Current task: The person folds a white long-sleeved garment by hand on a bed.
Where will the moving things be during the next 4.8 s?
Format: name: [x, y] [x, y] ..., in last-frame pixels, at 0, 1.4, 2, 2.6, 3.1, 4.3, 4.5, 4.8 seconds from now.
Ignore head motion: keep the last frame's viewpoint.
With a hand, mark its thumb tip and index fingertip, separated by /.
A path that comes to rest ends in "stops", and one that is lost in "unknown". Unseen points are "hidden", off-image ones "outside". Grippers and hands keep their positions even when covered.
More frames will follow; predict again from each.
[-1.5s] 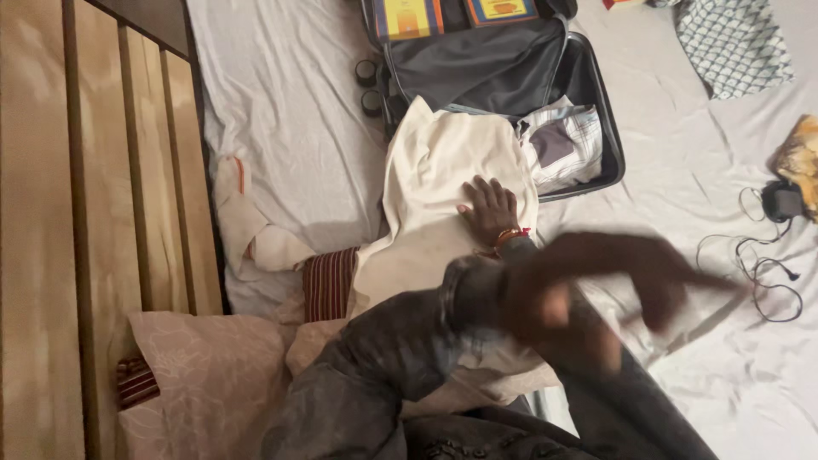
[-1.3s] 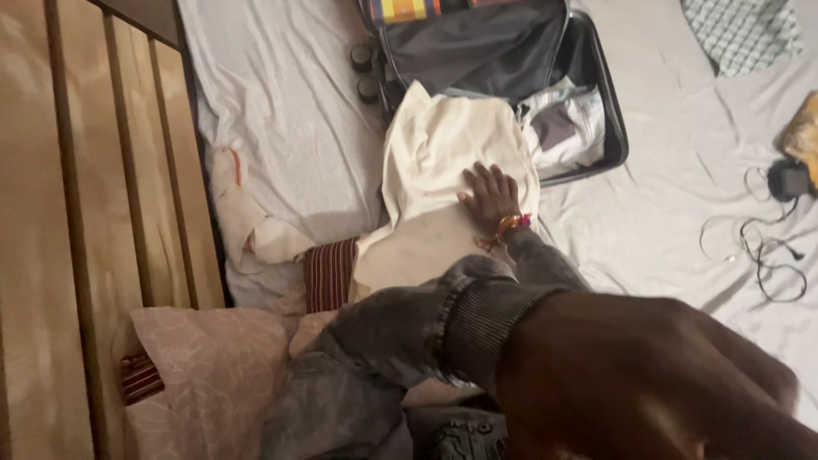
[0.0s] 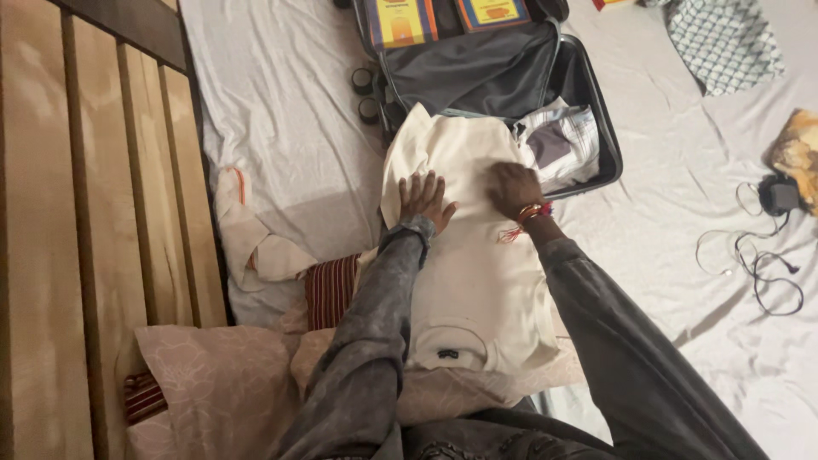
left hand: [455, 205]/[440, 178] [454, 210]/[443, 175] [426, 188]/[418, 160] [405, 173]/[397, 152] [404, 172]/[398, 147] [406, 138]/[397, 124] [401, 128]/[396, 120] [412, 116]/[404, 110]
right hand: [491, 191]/[495, 167] [445, 199]/[437, 168] [519, 150]/[523, 146] [513, 177]/[516, 174] [421, 200]/[420, 196] [496, 160]/[516, 139] [504, 155]/[520, 139] [504, 140]/[515, 134]

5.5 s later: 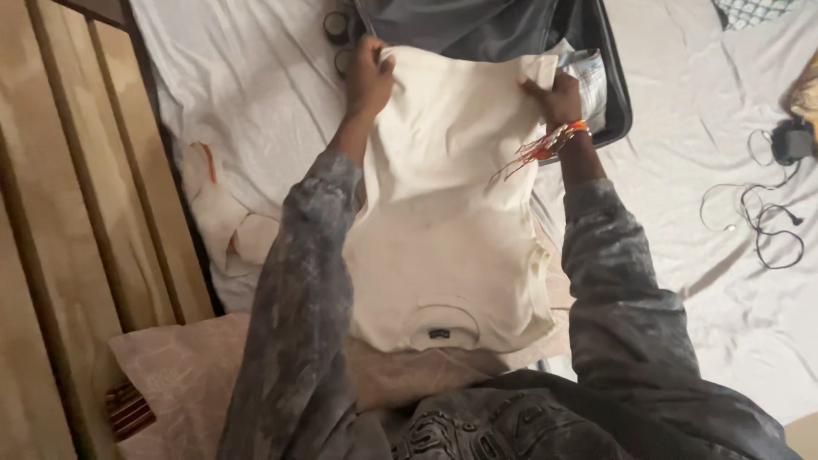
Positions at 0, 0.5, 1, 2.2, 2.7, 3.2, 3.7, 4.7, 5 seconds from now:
white long-sleeved garment: [450, 202] [446, 224] [442, 229] [442, 146] stops
left hand: [394, 58]/[385, 52] [382, 137]/[381, 124] [386, 152]/[382, 144] [381, 60]/[355, 35] [384, 102]/[369, 95] [390, 97]/[367, 63] [404, 121]/[383, 77] stops
right hand: [526, 85]/[531, 77] [507, 158]/[509, 145] [522, 180]/[518, 158] [525, 79]/[553, 55] [502, 127]/[518, 114] [502, 125]/[524, 105] [496, 132]/[510, 102] stops

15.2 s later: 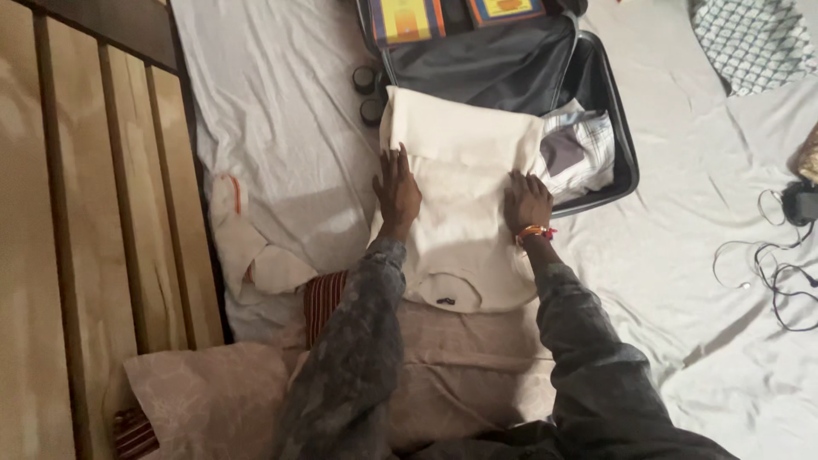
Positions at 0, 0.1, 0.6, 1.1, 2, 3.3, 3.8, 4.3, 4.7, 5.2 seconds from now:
white long-sleeved garment: [459, 202] [459, 202] [459, 202] [460, 204] [458, 220] [465, 232] stops
left hand: [411, 177]/[399, 145] [413, 178]/[400, 147] [413, 180]/[399, 149] [397, 168]/[390, 158] [393, 235]/[374, 225] [443, 269]/[426, 226] [454, 265]/[447, 228] [448, 265]/[441, 232] [427, 243]/[415, 225] [426, 244]/[410, 218]
right hand: [507, 191]/[513, 171] [508, 190]/[514, 170] [506, 190]/[514, 169] [522, 185]/[535, 165] [510, 234]/[537, 209] [507, 256]/[524, 225] [462, 256]/[480, 218] [475, 248]/[487, 226] [471, 248]/[482, 228] [472, 249]/[480, 229]

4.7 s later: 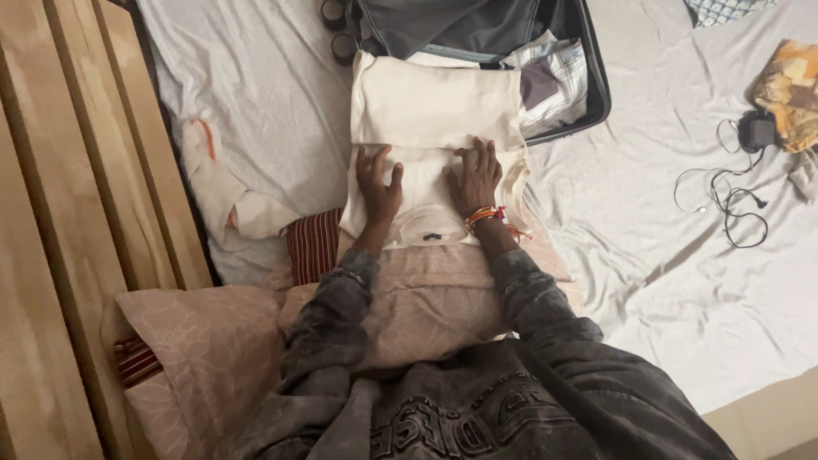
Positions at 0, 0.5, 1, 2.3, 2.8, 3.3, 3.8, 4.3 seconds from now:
left hand: [402, 166]/[390, 148] [401, 166]/[385, 141] stops
right hand: [446, 171]/[457, 150] [447, 172]/[454, 151] [446, 169]/[453, 146] [437, 176]/[440, 152] [438, 176]/[442, 149] stops

